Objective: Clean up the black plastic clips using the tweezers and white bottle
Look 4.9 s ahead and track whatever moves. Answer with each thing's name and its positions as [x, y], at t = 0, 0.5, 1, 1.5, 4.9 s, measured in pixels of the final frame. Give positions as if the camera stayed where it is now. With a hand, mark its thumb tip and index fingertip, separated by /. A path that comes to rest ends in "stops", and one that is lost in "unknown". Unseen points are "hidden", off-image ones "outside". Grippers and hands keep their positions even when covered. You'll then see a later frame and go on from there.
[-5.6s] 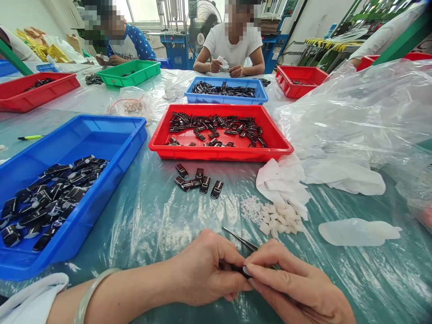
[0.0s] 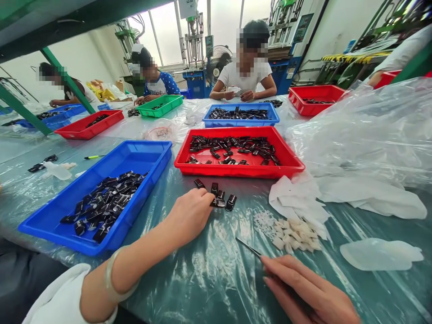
metal tweezers: [265, 259] [290, 281] [275, 263] [273, 263] hidden
black plastic clip: [216, 202] [257, 262] [264, 271] [262, 275] [269, 299]
left hand: [210, 205]/[212, 205] [255, 265]/[264, 260] [268, 269]/[265, 265] [270, 265]/[257, 268] [271, 308]/[281, 316]
right hand: [273, 279]/[259, 261] [271, 280]/[261, 263] [258, 290]/[259, 288] [257, 295]/[259, 299] unknown

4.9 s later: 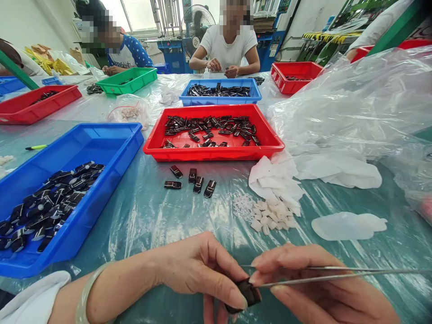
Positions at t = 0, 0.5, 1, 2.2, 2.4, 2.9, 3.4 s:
metal tweezers: hidden hidden [334, 253] [284, 238] [281, 238] stops
black plastic clip: [244, 295] [242, 286] [237, 275] [241, 276] stops
left hand: [246, 306]/[256, 308] [249, 292]/[249, 304] [240, 288]/[253, 282] [245, 309]/[251, 287] [245, 309]/[252, 287] [243, 307]/[248, 288] [244, 305]/[250, 285]

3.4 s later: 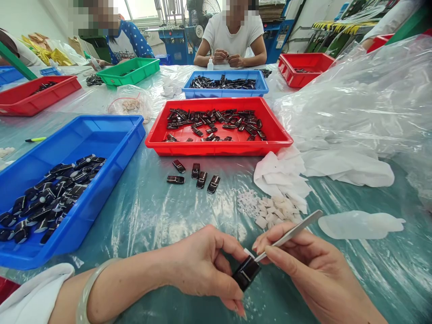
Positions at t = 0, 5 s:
metal tweezers: [288, 237] [261, 257]
black plastic clip: [246, 273] [246, 263]
left hand: [250, 303]/[255, 282] [257, 286]/[257, 276]

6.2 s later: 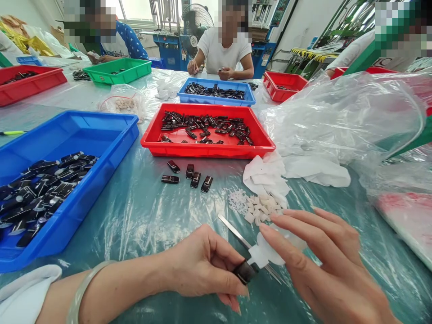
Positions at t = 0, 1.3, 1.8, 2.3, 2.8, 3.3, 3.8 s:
white squeeze bottle: [277, 246] [281, 258] [277, 255] [274, 252] [275, 255] [280, 254] [328, 219]
black plastic clip: [246, 272] [245, 277] [245, 277] [246, 278] [247, 283] stops
left hand: [253, 295]/[257, 293] [251, 303]/[254, 299] [250, 303]/[250, 299] [248, 302]/[250, 302] [251, 310]/[252, 309] [252, 304]/[258, 294] [243, 301]/[259, 286]
right hand: [291, 250]/[261, 236] [300, 264]/[267, 246] [302, 272]/[264, 247] [290, 263]/[261, 242] [293, 258]/[262, 245] [297, 244]/[275, 236] [310, 215]/[310, 209]

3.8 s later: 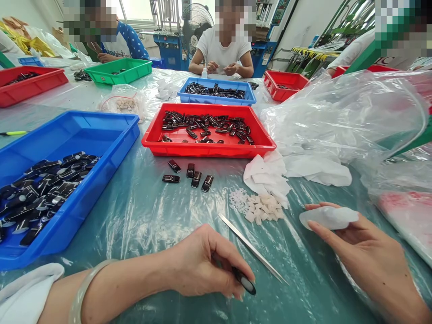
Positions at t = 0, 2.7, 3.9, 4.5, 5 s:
metal tweezers: [252, 249] [252, 249] [245, 237] stops
black plastic clip: [244, 281] [238, 262] [229, 250] [230, 252] [230, 254]
left hand: [244, 298]/[259, 284] [250, 280]/[248, 275] [237, 263]/[238, 266] [239, 259]/[242, 263] [238, 258]/[243, 269]
right hand: [311, 214]/[310, 208] [305, 238]/[306, 234] [246, 257]/[234, 253] unknown

